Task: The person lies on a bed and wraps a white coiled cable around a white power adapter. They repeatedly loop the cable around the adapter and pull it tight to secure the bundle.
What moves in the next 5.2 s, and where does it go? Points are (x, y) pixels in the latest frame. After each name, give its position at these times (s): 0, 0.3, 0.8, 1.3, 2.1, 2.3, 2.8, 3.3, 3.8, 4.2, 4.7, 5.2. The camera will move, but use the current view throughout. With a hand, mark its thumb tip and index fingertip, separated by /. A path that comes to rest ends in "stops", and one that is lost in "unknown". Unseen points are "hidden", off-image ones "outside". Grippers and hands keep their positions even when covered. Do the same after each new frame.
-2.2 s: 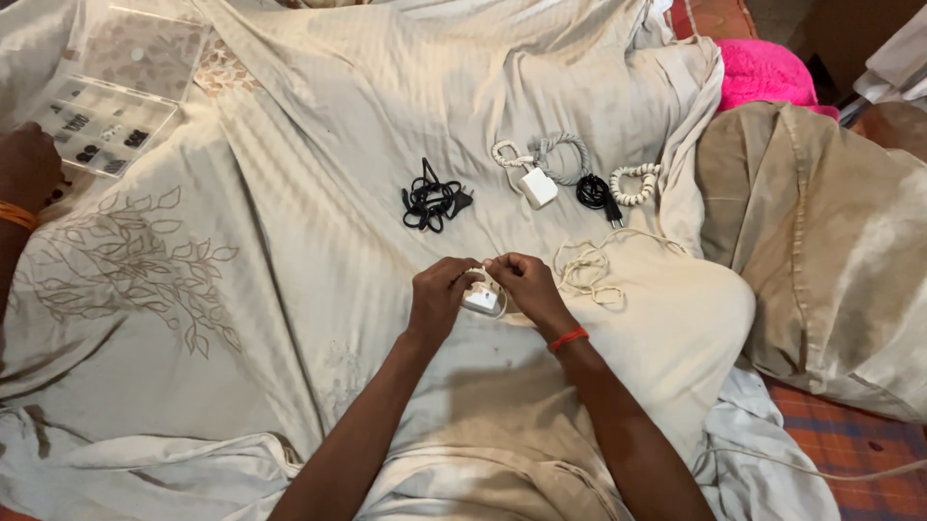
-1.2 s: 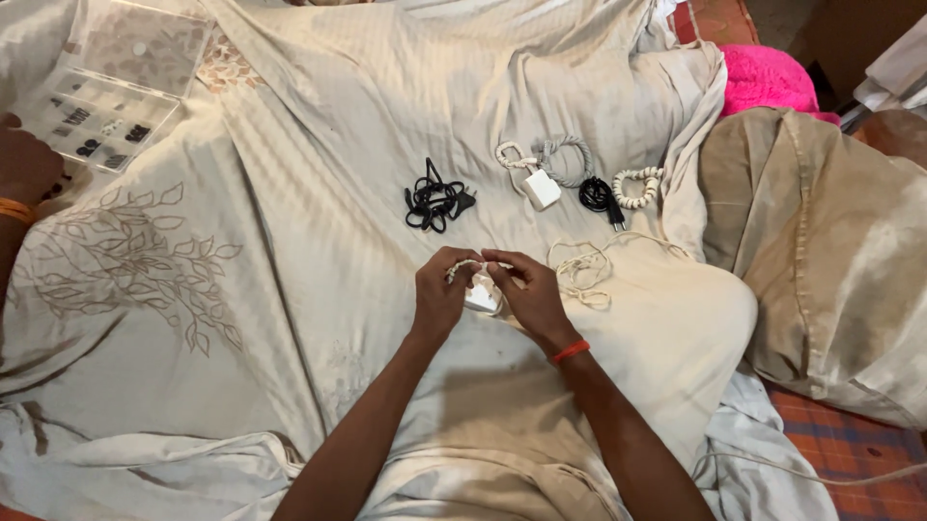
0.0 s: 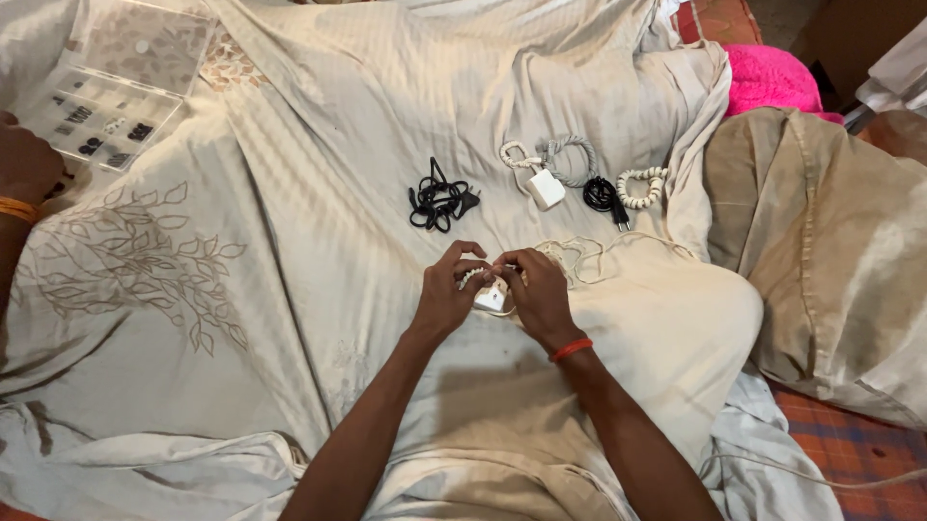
white power adapter with cable: (491, 294) (493, 296) (488, 290) (487, 297) (479, 280) (482, 287) (472, 288) (485, 291) (487, 292) (488, 290) (495, 297) (499, 294)
left hand: (488, 274)/(478, 259) (487, 272)/(481, 266) (478, 259)/(479, 251) (480, 271)/(485, 264) (460, 248)/(460, 249) (456, 251)/(459, 250) (466, 257)/(471, 246) (477, 256)/(478, 249) (475, 263)/(483, 259) (480, 268)/(481, 254) (482, 273)/(489, 259) (491, 269)/(492, 261)
right hand: (499, 270)/(501, 267) (501, 269)/(497, 264) (497, 271)/(492, 263) (494, 277)/(485, 275) (478, 289)/(480, 261) (491, 272)/(486, 251) (481, 282)/(485, 267) (491, 266)/(504, 253) (490, 265)/(491, 255) (491, 266)/(489, 257) (494, 275)/(494, 264) (499, 264)/(508, 254)

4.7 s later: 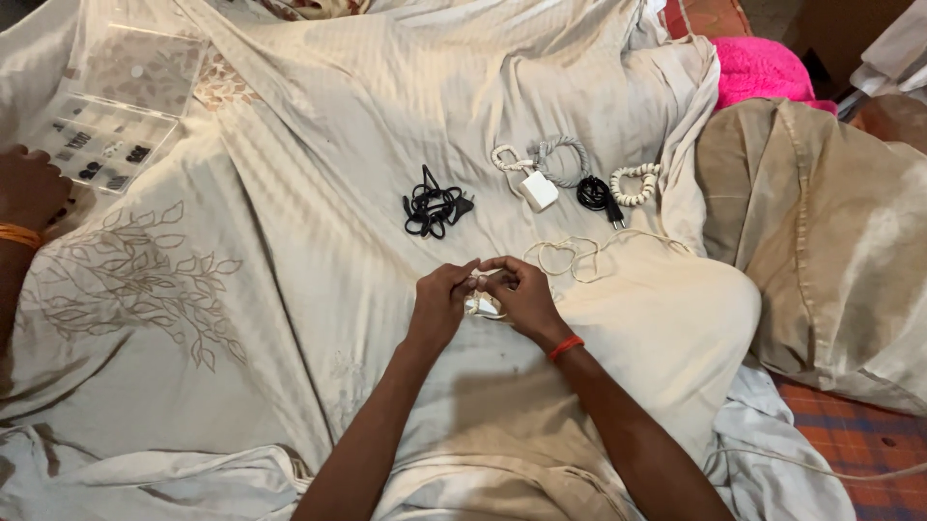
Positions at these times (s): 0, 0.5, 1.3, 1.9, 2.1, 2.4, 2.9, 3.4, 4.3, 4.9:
white power adapter with cable: (485, 302) (489, 299) (477, 289) (479, 291) (480, 289) (481, 293) (484, 292) (481, 292) (460, 288) (484, 291)
left hand: (471, 279)/(477, 264) (479, 275)/(479, 267) (447, 250)/(449, 246) (440, 248)/(443, 243) (431, 246)/(435, 241) (421, 243)/(425, 239) stops
right hand: (483, 281)/(483, 270) (488, 269)/(496, 259) (494, 277)/(503, 269) (510, 261)/(506, 281) (526, 249)/(523, 269) (522, 298)/(537, 305) (557, 256)/(557, 239) (632, 248)/(635, 226) (471, 298)/(477, 291) (721, 248)/(713, 244)

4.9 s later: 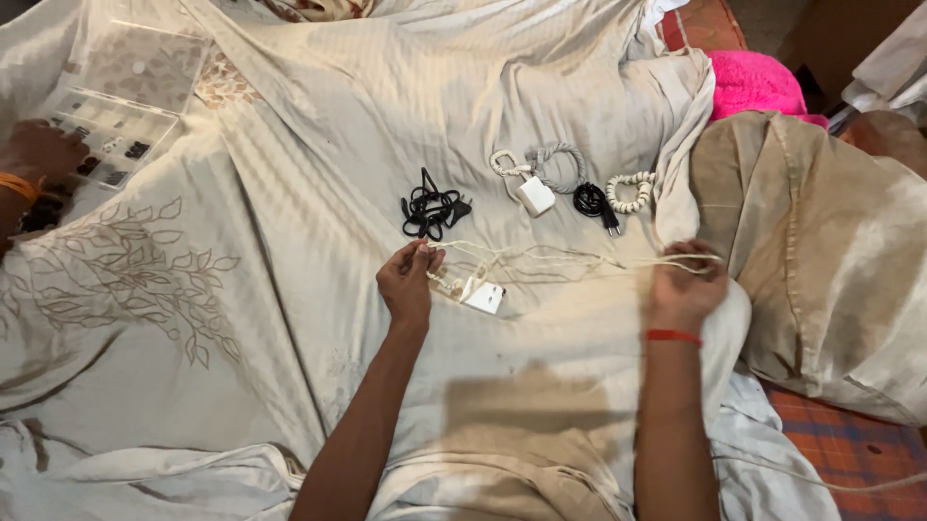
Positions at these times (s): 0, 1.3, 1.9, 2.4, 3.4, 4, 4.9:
white power adapter with cable: (485, 294) (484, 295) (481, 296) (489, 305) (484, 301) (482, 298) (466, 289)
left hand: (421, 246)/(426, 242) (428, 247)/(432, 243) (456, 260)/(461, 255) (471, 283)/(477, 276) (479, 282)/(477, 271) (454, 267)/(465, 262) (448, 253)/(449, 257)
right hand: (719, 255)/(712, 251) (691, 242)/(704, 243) (493, 276)/(497, 262) (490, 281)/(489, 271) (490, 270)/(487, 272) (493, 278)/(488, 268) (464, 301)/(470, 303)

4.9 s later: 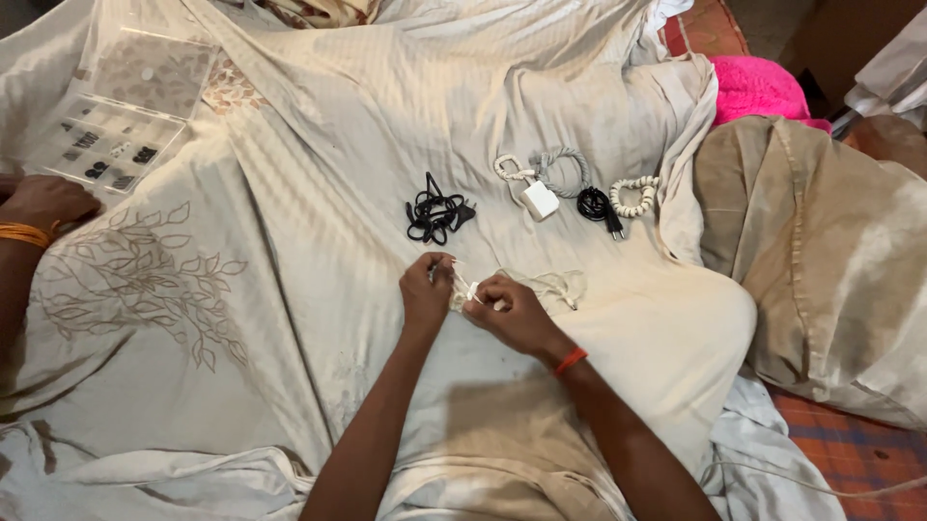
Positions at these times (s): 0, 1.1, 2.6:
left hand: (448, 256)/(450, 260) (421, 246)/(430, 247) (430, 248)/(435, 248)
right hand: (465, 304)/(471, 307) (516, 298)/(502, 270) (496, 295)/(495, 284)

